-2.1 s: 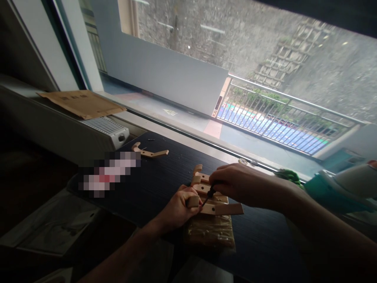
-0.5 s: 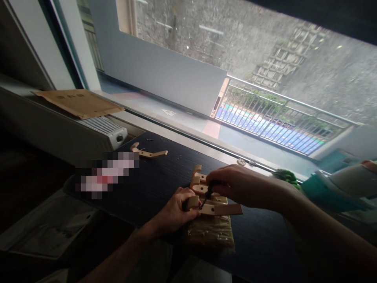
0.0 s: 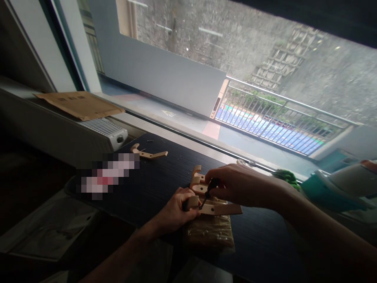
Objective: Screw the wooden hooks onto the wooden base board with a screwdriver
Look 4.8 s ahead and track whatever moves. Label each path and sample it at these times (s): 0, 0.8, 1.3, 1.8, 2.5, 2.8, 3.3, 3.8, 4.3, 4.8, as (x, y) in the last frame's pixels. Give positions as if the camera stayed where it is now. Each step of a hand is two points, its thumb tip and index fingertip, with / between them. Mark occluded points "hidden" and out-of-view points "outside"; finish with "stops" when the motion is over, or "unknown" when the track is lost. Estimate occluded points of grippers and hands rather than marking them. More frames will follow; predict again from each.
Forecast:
right hand: (213, 191)/(210, 192) (216, 196)/(216, 195) (215, 190)/(220, 198) (218, 192)/(216, 198) (219, 192)/(220, 198) (217, 191)/(216, 196) (219, 194)/(217, 199) (215, 195)/(213, 195) (219, 192)/(221, 197) (220, 194)/(217, 202)

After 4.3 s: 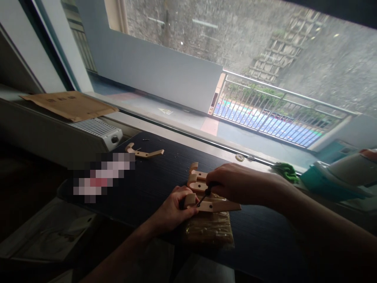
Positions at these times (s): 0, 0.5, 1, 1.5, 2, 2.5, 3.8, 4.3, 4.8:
small black-handled screwdriver: (207, 192) (206, 193) (205, 191) (206, 191) (207, 192) (206, 191) (205, 191) (214, 173) (216, 170)
left hand: (196, 210)/(198, 205) (197, 210)/(198, 204) (196, 210)/(198, 203) (196, 210)/(198, 203) (196, 211)/(197, 203) (196, 210)/(197, 202) (195, 209)/(197, 202) (207, 191)/(207, 185) (205, 189)/(207, 182)
right hand: (216, 189)/(218, 195) (217, 192)/(214, 200) (212, 191)/(212, 193) (215, 189)/(212, 196) (218, 191)/(212, 194) (211, 187)/(212, 196) (217, 187)/(211, 195) (215, 168)/(214, 167) (217, 165)/(213, 164)

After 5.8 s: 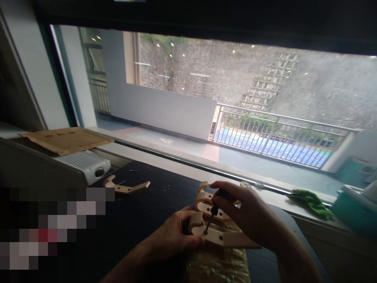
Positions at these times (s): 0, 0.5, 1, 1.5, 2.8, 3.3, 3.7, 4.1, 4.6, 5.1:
right hand: (216, 198)/(208, 189) (218, 199)/(208, 188) (218, 198)/(208, 186) (215, 196)/(207, 189) (216, 195)/(214, 197) (217, 196)/(215, 197) (219, 216)/(218, 221) (212, 209)/(218, 208) (212, 204)/(214, 208) (216, 203)/(213, 208)

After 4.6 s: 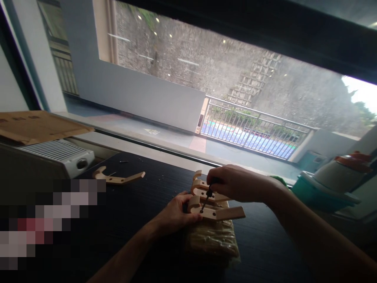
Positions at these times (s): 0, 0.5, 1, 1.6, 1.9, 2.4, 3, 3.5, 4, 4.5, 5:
left hand: (201, 217)/(202, 208) (201, 218)/(201, 210) (201, 217)/(202, 209) (202, 218)/(203, 208) (201, 218)/(203, 209) (202, 217)/(203, 208) (201, 217)/(202, 209) (201, 217)/(201, 209) (198, 215)/(201, 195) (198, 213)/(202, 195) (199, 213)/(201, 198)
right hand: (210, 187)/(211, 190) (214, 186)/(211, 190) (211, 182)/(211, 188) (211, 182)/(211, 190) (213, 186)/(206, 189) (214, 185)/(212, 190) (211, 183)/(212, 190) (215, 184)/(211, 191) (220, 188)/(212, 193) (216, 188)/(209, 191) (216, 187)/(211, 192)

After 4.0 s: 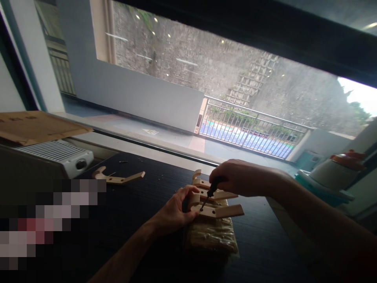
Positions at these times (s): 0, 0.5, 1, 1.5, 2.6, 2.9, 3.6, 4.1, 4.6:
right hand: (219, 186)/(211, 191) (216, 186)/(208, 189) (216, 185)/(210, 190) (217, 183)/(210, 187) (211, 188)/(207, 188) (217, 183)/(212, 189) (217, 187)/(210, 193) (214, 188)/(206, 186) (215, 183)/(215, 189)

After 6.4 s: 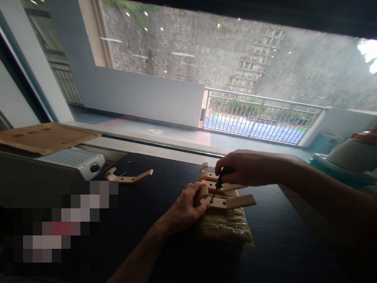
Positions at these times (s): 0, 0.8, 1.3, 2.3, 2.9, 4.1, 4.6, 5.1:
small black-handled screwdriver: (219, 184) (218, 185) (217, 184) (216, 185) (216, 183) (218, 183) (228, 193) (216, 174)
right hand: (221, 180)/(217, 183) (219, 180)/(218, 183) (218, 177)/(219, 185) (215, 178)/(215, 179) (215, 177)/(219, 182) (219, 176)/(221, 183) (236, 191)/(231, 195) (219, 172)/(219, 179)

